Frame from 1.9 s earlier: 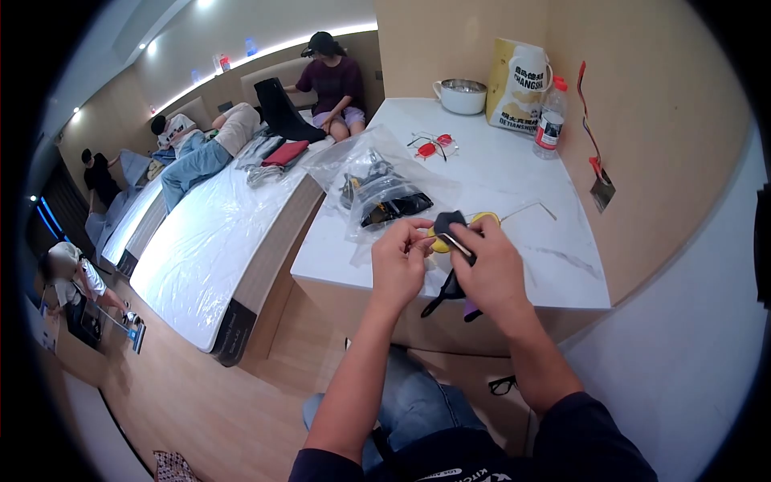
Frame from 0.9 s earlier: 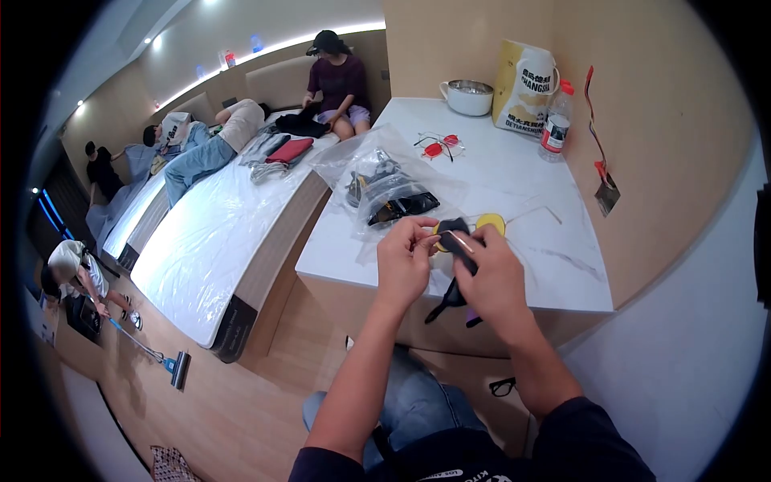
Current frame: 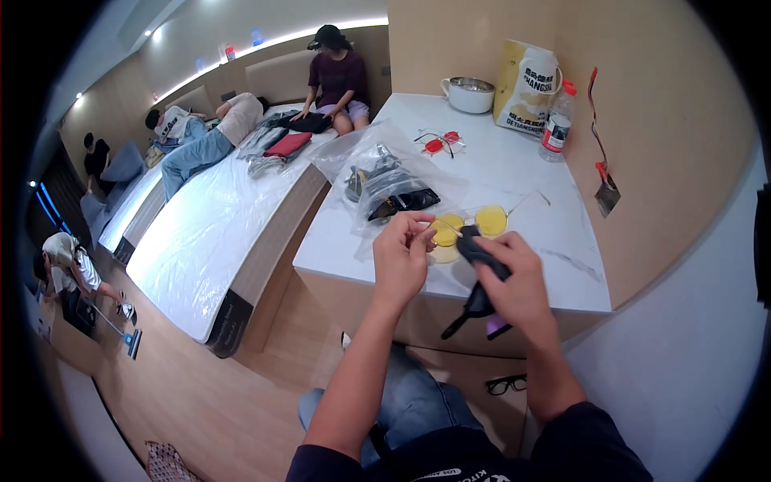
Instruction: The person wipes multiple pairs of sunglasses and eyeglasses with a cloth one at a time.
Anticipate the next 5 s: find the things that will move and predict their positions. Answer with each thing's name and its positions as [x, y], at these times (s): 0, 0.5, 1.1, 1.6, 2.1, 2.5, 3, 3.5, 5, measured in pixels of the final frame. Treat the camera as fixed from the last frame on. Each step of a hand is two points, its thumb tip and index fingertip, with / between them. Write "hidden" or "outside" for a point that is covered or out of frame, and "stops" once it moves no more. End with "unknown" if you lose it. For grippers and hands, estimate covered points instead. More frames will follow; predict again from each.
yellow-lens sunglasses: [470, 224] [470, 219] [477, 229] [485, 239] [503, 244] [493, 238] [476, 236] [478, 222] [468, 216]
black and purple cloth: [482, 280] [573, 276] [575, 266] [575, 266] [575, 266] [575, 266] [557, 268] [496, 256] [497, 217]
left hand: [426, 231]/[426, 233] [425, 225]/[420, 231] [431, 228]/[428, 231] [444, 239]/[458, 211] [464, 256]/[476, 230] [448, 246]/[460, 232] [430, 219]/[438, 227] stops
right hand: [482, 264]/[479, 241] [546, 233]/[551, 218] [525, 227]/[516, 223] [532, 231]/[523, 231] [552, 229]/[540, 231] [545, 232]/[533, 230] [568, 236]/[582, 216] [501, 255]/[499, 225] [501, 212]/[496, 189]

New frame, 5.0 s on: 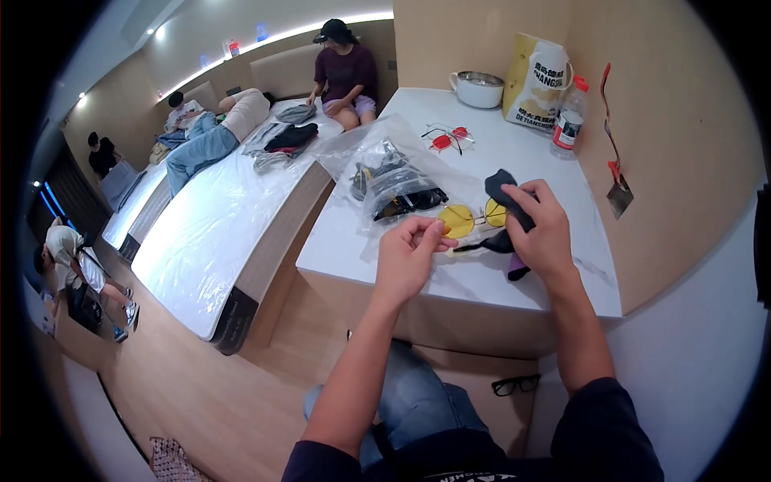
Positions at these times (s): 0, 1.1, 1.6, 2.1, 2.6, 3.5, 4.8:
black and purple cloth: [510, 221] [514, 220] [512, 217] [511, 217] [498, 232] [505, 225] [473, 238]
right hand: [512, 214]/[507, 190] [513, 211]/[510, 190] [516, 209]/[514, 186] [517, 209]/[513, 186] [504, 225]/[497, 201] [510, 222]/[504, 198] [475, 240]/[465, 215]

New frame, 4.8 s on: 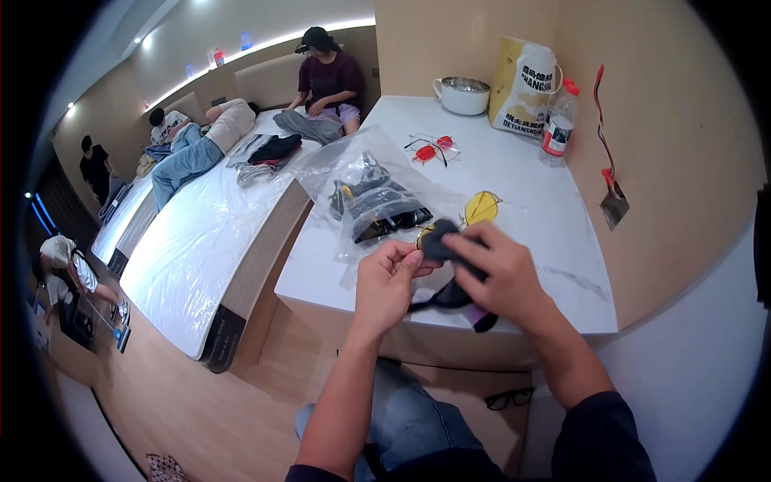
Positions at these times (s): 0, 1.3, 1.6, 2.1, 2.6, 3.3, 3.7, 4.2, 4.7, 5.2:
yellow-lens sunglasses: [461, 222] [460, 226] [461, 227] [463, 229] [461, 229] [459, 228] [461, 229] [462, 228] [466, 236] [466, 253]
black and purple cloth: [458, 268] [465, 257] [462, 263] [466, 264] [471, 266] [462, 266] [453, 280] [527, 239] [595, 275] [595, 275]
left hand: [417, 250]/[424, 250] [419, 251]/[426, 252] [419, 251]/[425, 251] [421, 251]/[426, 254] [419, 252]/[425, 253] [420, 252]/[426, 253] [421, 251]/[425, 253] [417, 247]/[423, 249] [414, 247]/[422, 251] [401, 238]/[413, 239]
right hand: [461, 265]/[449, 239] [466, 257]/[458, 231] [463, 263]/[453, 237] [465, 261]/[456, 233] [463, 264]/[455, 237] [463, 260]/[456, 235] [454, 276]/[441, 252] [532, 214]/[535, 189] [526, 261]/[541, 196] [474, 280]/[485, 248]

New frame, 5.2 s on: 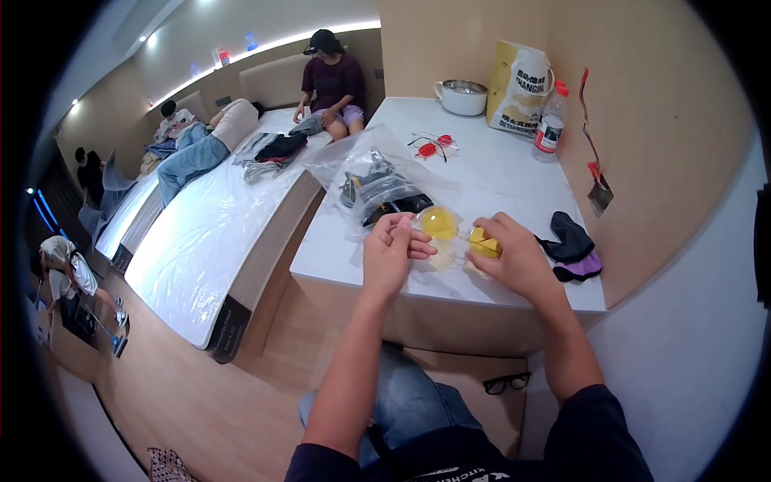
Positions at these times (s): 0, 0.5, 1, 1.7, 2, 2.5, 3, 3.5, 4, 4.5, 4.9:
yellow-lens sunglasses: [463, 233] [425, 207] hidden hidden hidden hidden hidden hidden hidden hidden hidden
clear wire-frame eyeglasses: [435, 143] [435, 143] [435, 143] [433, 144] [444, 139] [541, 167] [478, 245] [475, 247] stops
red-lens sunglasses: [435, 146] [435, 146] [435, 146] [435, 146] [446, 148] [475, 163] stops
left hand: [406, 219]/[417, 221] [408, 232]/[410, 227] [417, 234]/[418, 236] [414, 230]/[418, 228] [414, 230]/[418, 230] [426, 229]/[427, 229] [448, 252]/[447, 242] [434, 239]/[438, 236] [430, 242]/[431, 239] [440, 250]/[438, 249] [437, 248]/[436, 245]
right hand: [470, 256]/[479, 228] [419, 215]/[438, 215] [398, 204]/[398, 188] [456, 148]/[453, 142] [463, 145]/[463, 141] [559, 162]/[560, 168] [518, 234]/[521, 242] [523, 231]/[521, 241] [516, 244]/[518, 243] [518, 241]/[518, 237] [558, 238]/[566, 220]

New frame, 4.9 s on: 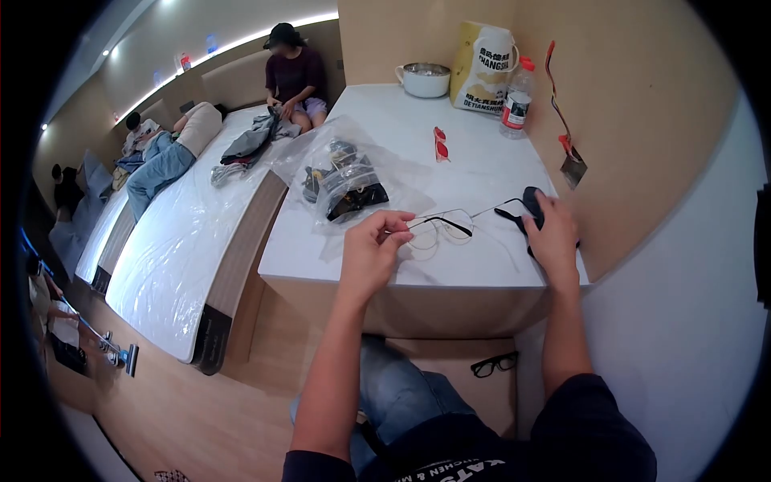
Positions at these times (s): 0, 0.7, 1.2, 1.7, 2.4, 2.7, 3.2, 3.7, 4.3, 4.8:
black and purple cloth: [535, 218] [477, 245] [456, 240] [451, 241] [449, 241] [445, 243] stops
clear wire-frame eyeglasses: [441, 229] [433, 222] [429, 225] [424, 225] [427, 227] [425, 227] [421, 219] [422, 220] [425, 227] [424, 226]
left hand: [405, 235]/[404, 232] [398, 230]/[394, 229] [393, 226]/[390, 227] [390, 226]/[389, 226] [393, 230]/[393, 230] [390, 228]/[391, 228] [383, 221]/[380, 223] [384, 223]/[383, 225] [390, 227]/[389, 228] [390, 228]/[389, 228]
right hand: [532, 215]/[539, 195] [480, 239]/[481, 222] [458, 233]/[456, 217] [458, 231]/[456, 214] [458, 229]/[453, 209] [451, 237]/[444, 218] [454, 236]/[450, 218] [455, 238]/[450, 216] [451, 240]/[445, 221] [451, 240]/[445, 220]

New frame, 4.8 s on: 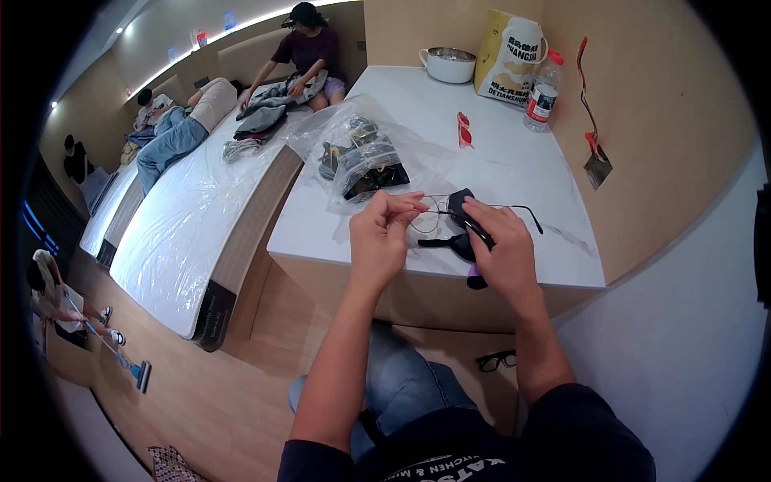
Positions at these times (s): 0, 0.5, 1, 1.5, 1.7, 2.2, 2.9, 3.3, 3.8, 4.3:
black and purple cloth: [467, 234] [481, 232] [438, 226] [437, 227] [447, 222] [443, 213] [438, 222] [442, 230] [440, 233] [432, 228]
clear wire-frame eyeglasses: [447, 212] [443, 202] [451, 204] [447, 203] [443, 202] [438, 193] [435, 193] stops
left hand: [411, 211]/[410, 211] [404, 202]/[399, 204] [411, 211]/[411, 208] [412, 211]/[407, 210] [412, 209]/[404, 209] [404, 205]/[397, 205] [400, 204]/[392, 204] stops
right hand: [474, 228]/[469, 208] [493, 223]/[496, 197] [448, 219]/[443, 197] [442, 223]/[434, 203] [449, 209]/[441, 184] [440, 197]/[429, 174] [434, 207]/[418, 189] [440, 214]/[422, 198] [441, 215]/[419, 198] [436, 214]/[414, 194]

